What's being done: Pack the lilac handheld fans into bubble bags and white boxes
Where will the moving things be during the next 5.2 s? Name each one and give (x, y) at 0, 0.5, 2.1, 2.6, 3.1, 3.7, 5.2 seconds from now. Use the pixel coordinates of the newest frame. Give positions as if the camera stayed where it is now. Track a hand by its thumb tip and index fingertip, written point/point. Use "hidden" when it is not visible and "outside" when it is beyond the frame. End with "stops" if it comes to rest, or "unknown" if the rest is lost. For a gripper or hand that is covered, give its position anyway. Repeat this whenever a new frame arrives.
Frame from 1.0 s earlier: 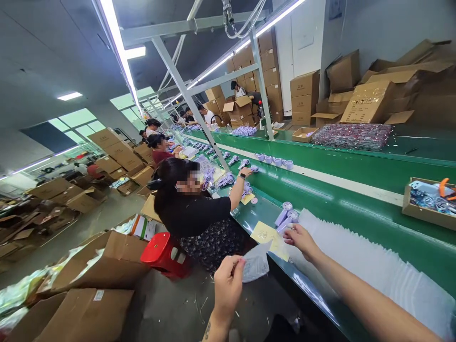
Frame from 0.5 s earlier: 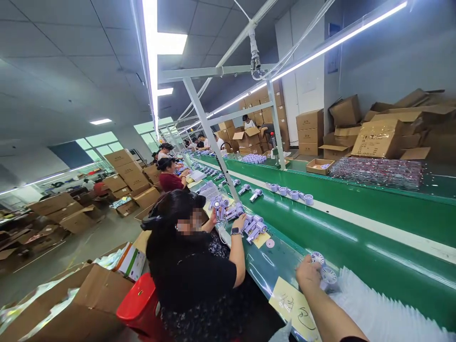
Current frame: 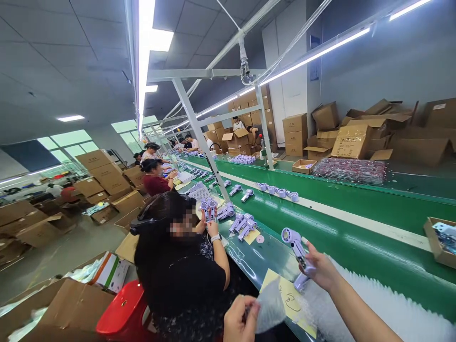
lilac handheld fan: (296, 249) outside hidden hidden hidden hidden outside
clear bubble bag: (269, 306) outside outside outside hidden hidden hidden
left hand: (257, 304)/(259, 310) (366, 315)/(364, 313) outside unknown
right hand: (303, 254)/(301, 243) outside unknown

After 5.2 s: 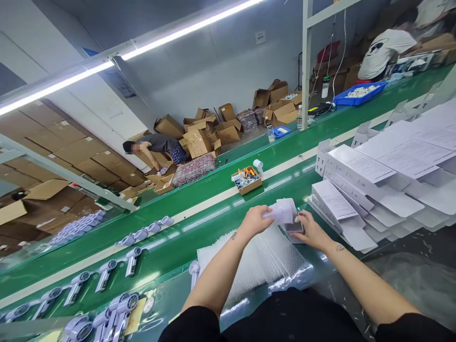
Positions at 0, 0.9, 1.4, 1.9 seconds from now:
white product box: (294, 225) (290, 213) (272, 201) (256, 191)
left hand: (274, 221)/(275, 214) (298, 228)/(299, 221) (182, 290)/(184, 288) (189, 278)/(191, 281)

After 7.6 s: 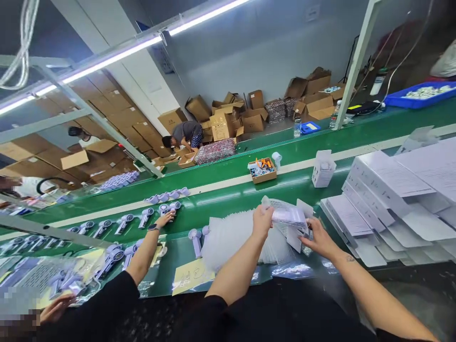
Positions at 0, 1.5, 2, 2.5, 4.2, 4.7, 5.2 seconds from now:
white product box: (302, 226) hidden (321, 171) stops
lilac handheld fan: (195, 241) (187, 240) (182, 241) (277, 239) hidden hidden (316, 267)
clear bubble bag: hidden (281, 224) hidden hidden hidden hidden (309, 239)
left hand: (272, 207)/(270, 209) (188, 254)/(196, 259) (193, 246)/(191, 250) (281, 239)/(279, 246) unknown

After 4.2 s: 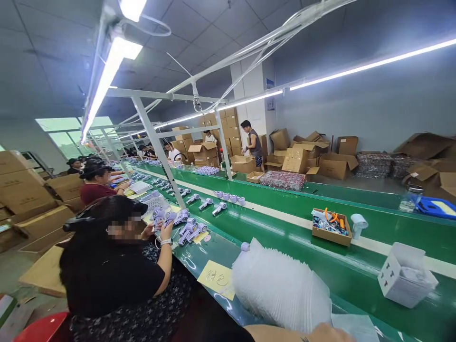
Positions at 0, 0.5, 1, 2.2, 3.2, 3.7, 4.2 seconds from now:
lilac handheld fan: hidden hidden outside outside outside outside (330, 300)
clear bubble bag: hidden hidden outside outside outside outside (335, 305)

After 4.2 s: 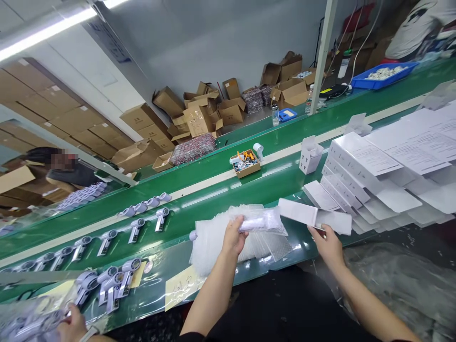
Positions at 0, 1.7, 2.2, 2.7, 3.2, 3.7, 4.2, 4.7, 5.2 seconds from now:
white product box: (310, 216) hidden hidden (293, 162) stops
lilac handheld fan: hidden hidden (168, 276) (175, 264) (227, 242) (318, 229) (321, 245) (314, 249) (302, 251)
clear bubble bag: hidden hidden hidden hidden hidden (266, 223) (267, 218) (272, 219) (274, 214)

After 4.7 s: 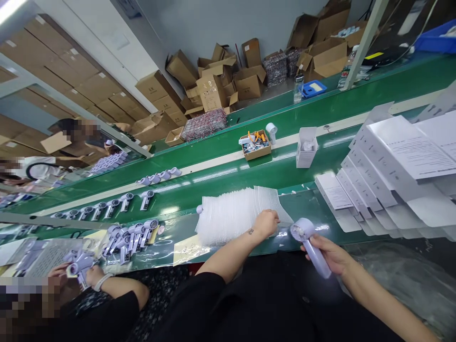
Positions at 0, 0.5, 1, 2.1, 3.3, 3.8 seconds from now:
lilac handheld fan: (311, 246) (297, 245) (304, 243) (312, 236) (259, 214) (275, 205)
clear bubble bag: (273, 206) (275, 202) (283, 198) (305, 225) (264, 212) (275, 200)
white product box: (334, 193) (334, 193) (334, 193) (334, 193) (323, 203) (292, 203)
left hand: (277, 221)/(277, 221) (278, 220)/(281, 220) (283, 222)/(285, 224) (296, 227)/(295, 225) (246, 207)/(243, 206) (262, 194)/(259, 192)
right hand: (307, 239)/(305, 233) (290, 235)/(291, 231) (294, 234)/(293, 224) (315, 228)/(326, 235) (323, 223)/(327, 225) (292, 216)/(299, 201)

